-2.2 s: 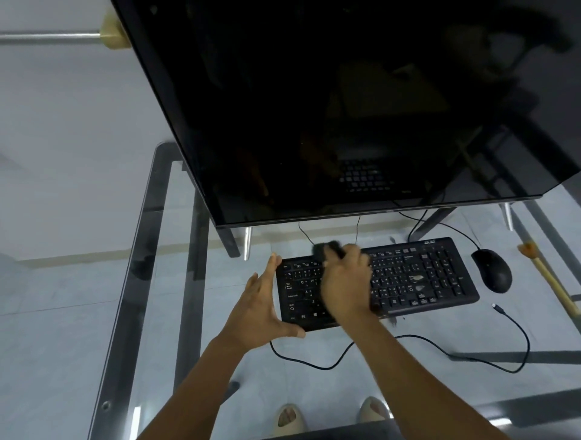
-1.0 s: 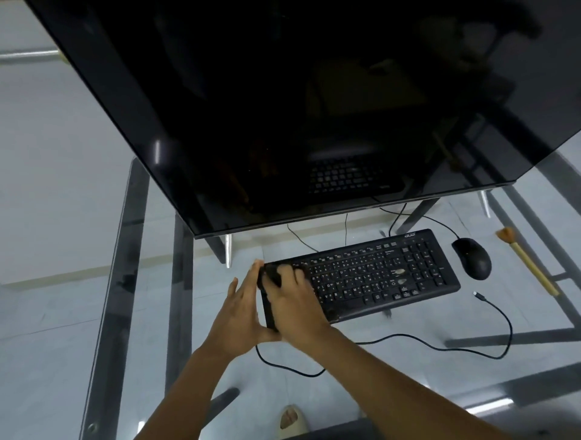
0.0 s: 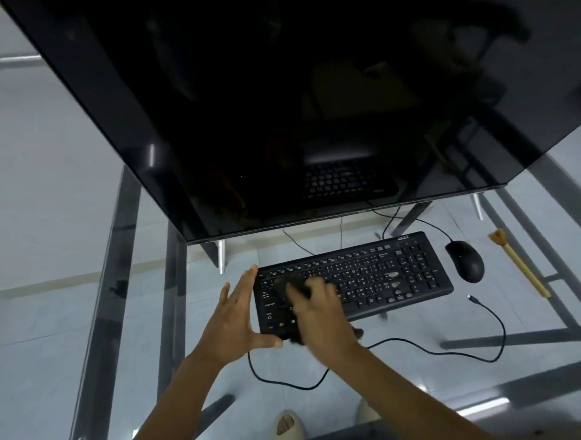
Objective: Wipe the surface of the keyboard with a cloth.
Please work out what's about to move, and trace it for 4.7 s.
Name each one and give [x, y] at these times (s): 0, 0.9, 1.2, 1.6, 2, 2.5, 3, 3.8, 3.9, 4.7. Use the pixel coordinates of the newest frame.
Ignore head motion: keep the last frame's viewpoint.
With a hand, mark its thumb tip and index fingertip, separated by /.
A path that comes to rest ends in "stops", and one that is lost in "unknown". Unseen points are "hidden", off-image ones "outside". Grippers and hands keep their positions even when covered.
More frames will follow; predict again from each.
black cleaning cloth: [295, 292] [326, 271] [326, 282] [357, 294] [391, 292] [395, 268] [394, 251] [434, 237] [417, 240] [430, 271]
left hand: [287, 344]/[255, 266] [302, 297]/[287, 270] [302, 298]/[287, 270] [328, 282]/[315, 257] [352, 276]/[336, 250] [353, 276]/[340, 251] [369, 285]/[343, 251] [366, 284]/[340, 251] [365, 285]/[339, 251] [378, 283]/[354, 247]
right hand: [295, 319]/[287, 285] [322, 284]/[317, 264] [324, 309]/[320, 278] [362, 318]/[353, 285] [383, 319]/[380, 286] [397, 282]/[391, 263] [392, 257]/[391, 246] [436, 244]/[433, 228] [418, 248]/[412, 230] [432, 282]/[433, 263]

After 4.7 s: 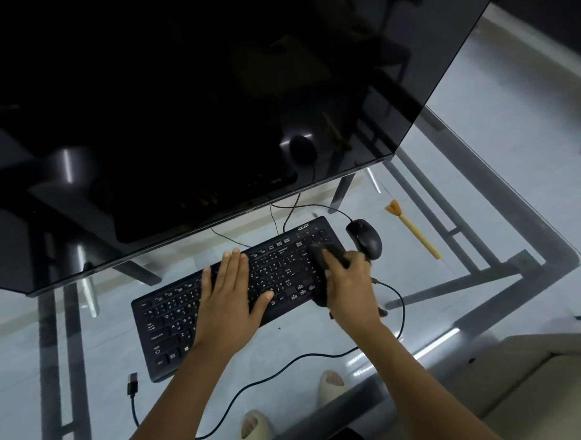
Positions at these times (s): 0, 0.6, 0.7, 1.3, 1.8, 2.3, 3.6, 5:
black cleaning cloth: [325, 261] [294, 269] [318, 251] [322, 228] [320, 246] [294, 293] [237, 263] [189, 279]
left hand: [268, 289]/[242, 254] [289, 290]/[265, 253] [292, 291]/[267, 253] [290, 292]/[265, 256] [291, 293]/[266, 254] [287, 294]/[265, 256] [210, 326]/[152, 287] [185, 355]/[120, 311]
right hand: [328, 273]/[327, 252] [297, 286]/[290, 261] [323, 258]/[319, 240] [328, 242]/[321, 220] [324, 258]/[319, 235] [292, 316]/[287, 283] [238, 277]/[233, 258] [201, 288]/[188, 266]

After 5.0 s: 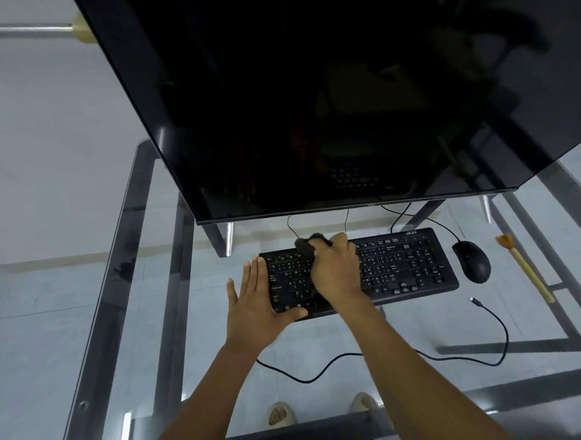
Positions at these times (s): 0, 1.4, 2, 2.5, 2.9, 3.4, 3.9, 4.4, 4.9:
black cleaning cloth: [313, 247] [297, 318] [341, 315] [311, 305] [292, 280] [299, 270] [372, 258] [322, 266] [276, 261]
left hand: [307, 306]/[258, 255] [282, 267]/[274, 244] [284, 273]/[276, 246] [277, 271]/[275, 246] [275, 256]/[277, 244] [286, 261]/[268, 238] [317, 297]/[291, 270] [319, 297]/[290, 266] [308, 309]/[259, 255]
right hand: [323, 257]/[313, 236] [297, 339]/[276, 320] [341, 330]/[328, 309] [312, 317]/[296, 297] [293, 293]/[286, 273] [298, 272]/[293, 258] [370, 267]/[369, 251] [328, 274]/[317, 254] [280, 280]/[264, 256]

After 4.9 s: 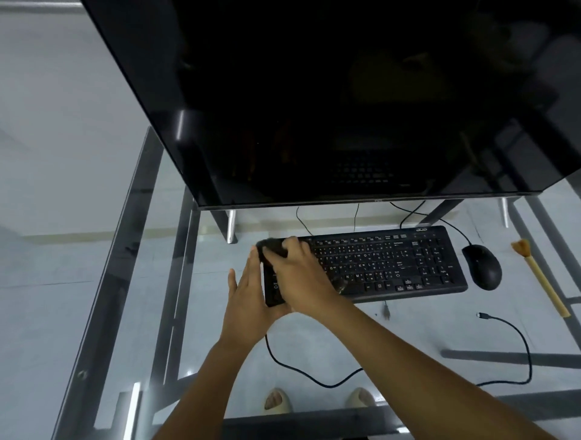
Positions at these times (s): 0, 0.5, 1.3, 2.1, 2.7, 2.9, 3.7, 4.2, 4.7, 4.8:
black cleaning cloth: [274, 251] [283, 289] [373, 249] [447, 237] [437, 232] [399, 236] [407, 239] [313, 266] [273, 257] [280, 256]
left hand: [302, 302]/[256, 245] [293, 306]/[254, 250] [353, 269]/[352, 233] [383, 264]/[364, 235] [380, 266]/[364, 236] [380, 265]/[363, 237] [351, 272]/[311, 239] [311, 300]/[265, 255] [296, 298]/[251, 248] [297, 300]/[252, 240]
right hand: [277, 271]/[262, 246] [288, 296]/[270, 281] [375, 266]/[370, 242] [448, 257]/[447, 234] [446, 245]/[436, 223] [410, 253]/[393, 228] [409, 257]/[403, 232] [315, 267]/[307, 251] [276, 267]/[263, 252] [285, 265]/[273, 247]

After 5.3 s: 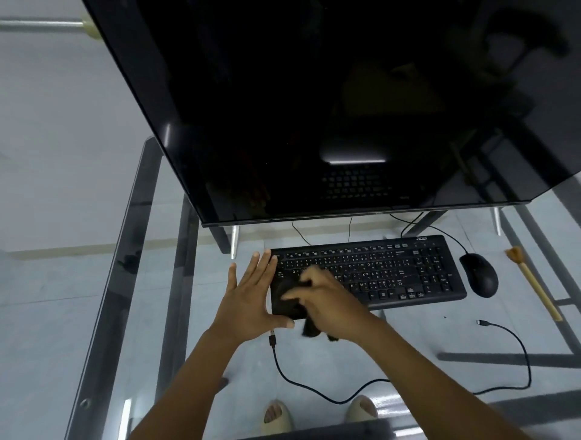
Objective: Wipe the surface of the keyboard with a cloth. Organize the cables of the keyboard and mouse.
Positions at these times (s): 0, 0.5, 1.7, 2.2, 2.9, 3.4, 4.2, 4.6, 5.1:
black cleaning cloth: [292, 298] [363, 271] [377, 293] [560, 294] [555, 276] [546, 270] [560, 273] stops
black keyboard: [368, 275] [368, 275] [368, 275] [368, 275] [368, 275] [368, 275] [368, 275] [362, 273] [353, 267]
left hand: [296, 320]/[273, 252] [292, 321]/[268, 255] [383, 296]/[335, 223] [557, 278]/[529, 246] outside/[568, 239] outside/[569, 251] [416, 269]/[378, 244] [315, 279]/[280, 258] [289, 276]/[265, 259]
right hand: [303, 302]/[284, 293] [363, 283]/[364, 262] [407, 276]/[411, 283] outside outside [577, 267]/[561, 259] [446, 261]/[448, 235] [420, 276]/[440, 254] [417, 262]/[436, 245]

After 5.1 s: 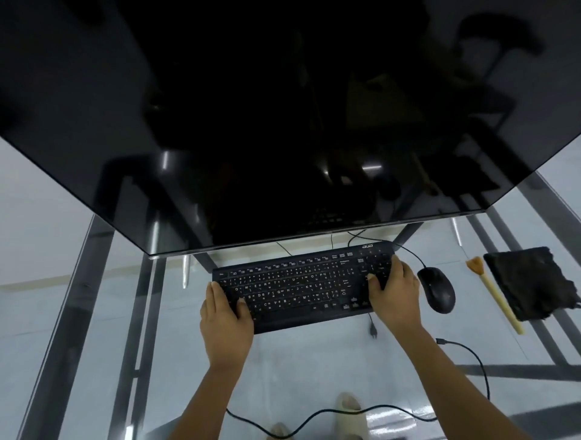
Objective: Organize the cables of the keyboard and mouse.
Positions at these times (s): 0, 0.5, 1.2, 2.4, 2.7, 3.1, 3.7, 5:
black keyboard: [307, 288] [300, 262] [306, 263] stops
black wired mouse: [437, 289] [437, 289] [420, 264] [419, 252] [419, 252] [419, 252] [419, 252] hidden
loose black USB cable: [359, 412] [359, 412] [359, 412] [359, 412] [351, 400] [275, 313] [376, 129] outside
left hand: [240, 302]/[217, 285] [237, 268]/[212, 252] [332, 289]/[318, 263] [211, 387]/[227, 375] [202, 413]/[216, 390] [209, 318]/[228, 319] unknown
right hand: [371, 278]/[391, 259] [364, 252]/[380, 237] [416, 274]/[416, 257] [272, 330]/[268, 304] [247, 358]/[244, 332] [266, 327]/[256, 328] [411, 163]/[371, 174] [275, 142]/[257, 164]

